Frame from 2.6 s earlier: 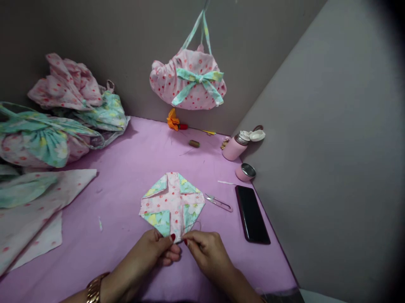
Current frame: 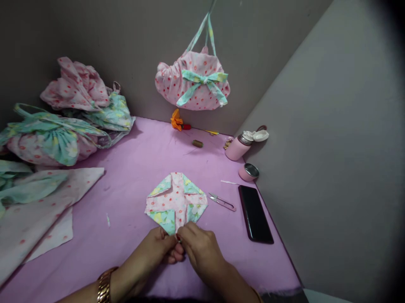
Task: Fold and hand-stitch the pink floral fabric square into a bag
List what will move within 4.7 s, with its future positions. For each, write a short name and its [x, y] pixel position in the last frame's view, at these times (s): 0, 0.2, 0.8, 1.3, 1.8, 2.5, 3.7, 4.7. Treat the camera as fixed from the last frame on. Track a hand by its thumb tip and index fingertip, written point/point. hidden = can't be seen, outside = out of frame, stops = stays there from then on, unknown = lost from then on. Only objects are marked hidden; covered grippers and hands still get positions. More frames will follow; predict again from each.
sewing needle with thread: [189, 231] [190, 230] [246, 212] [180, 242] [180, 240] stops
left hand: [187, 236]/[184, 249] [186, 234]/[183, 244] [184, 235]/[179, 241] [180, 233]/[177, 239] [180, 233]/[177, 240] [179, 232]/[177, 239] [180, 233]/[179, 240] [180, 234]/[180, 242]
right hand: [181, 239]/[178, 246] [198, 226]/[193, 232] [249, 204]/[251, 206] [187, 241]/[179, 243] [189, 241]/[179, 245] stops

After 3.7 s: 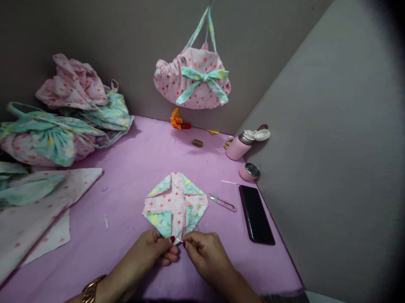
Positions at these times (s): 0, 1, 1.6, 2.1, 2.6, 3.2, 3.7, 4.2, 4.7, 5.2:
sewing needle with thread: [180, 241] [180, 240] [179, 241] [178, 240] [196, 225] [223, 204] hidden hidden hidden hidden
right hand: [188, 243]/[178, 248] [187, 243]/[179, 250] [184, 240]/[176, 243] [182, 237]/[179, 242] [180, 237]/[175, 232] [226, 200]/[226, 206] [200, 203]/[199, 193] [209, 207]/[204, 195] [164, 218]/[164, 218] [172, 221]/[166, 215]

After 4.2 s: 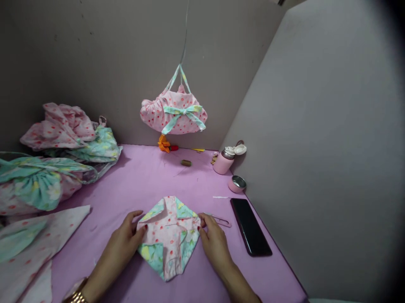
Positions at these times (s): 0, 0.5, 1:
right hand: [204, 228]/[197, 216] [160, 249]/[160, 249] [169, 251]/[161, 245]

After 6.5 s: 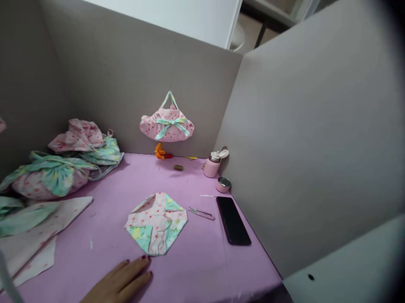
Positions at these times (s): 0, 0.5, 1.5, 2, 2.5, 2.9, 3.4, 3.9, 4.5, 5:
sewing needle with thread: hidden hidden hidden [159, 204] [169, 198] [172, 197] [170, 227] [152, 247] [157, 242] [153, 244]

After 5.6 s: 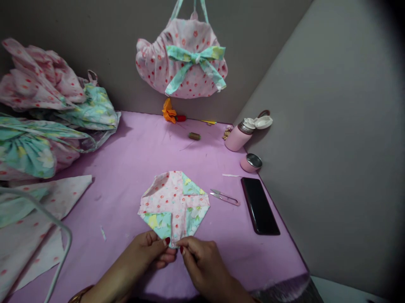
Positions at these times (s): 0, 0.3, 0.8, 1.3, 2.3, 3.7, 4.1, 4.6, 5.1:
sewing needle with thread: [176, 244] [175, 244] [176, 243] [174, 243] [173, 245] [172, 241] [194, 223] [221, 201] [199, 213]
right hand: [185, 250]/[174, 250] [183, 252]/[173, 252] [183, 248]/[174, 250] [180, 248]/[175, 251] [180, 250]/[175, 254] [180, 243]/[173, 244] [172, 237]/[167, 242] [223, 200]/[224, 205] [203, 212]/[201, 218]

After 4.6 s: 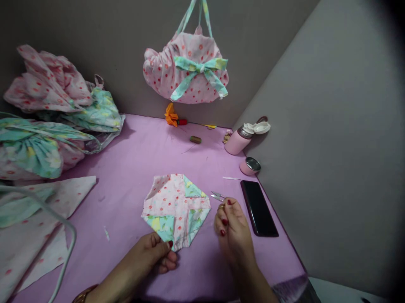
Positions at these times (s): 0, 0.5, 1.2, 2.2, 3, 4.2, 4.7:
sewing needle with thread: [223, 202] [202, 214] [176, 243] [174, 241] hidden [174, 241] [173, 241]
left hand: [178, 240]/[173, 247] [175, 232]/[173, 238] [176, 237]/[169, 243] [178, 241]/[168, 245] [176, 240]/[162, 246] [173, 231]/[170, 241] [173, 231]/[171, 242]
right hand: [226, 201]/[226, 206] [206, 213]/[203, 219] [183, 246]/[171, 245] [182, 243]/[175, 248] [176, 236]/[171, 245] [179, 243]/[172, 248] [180, 244]/[169, 245]

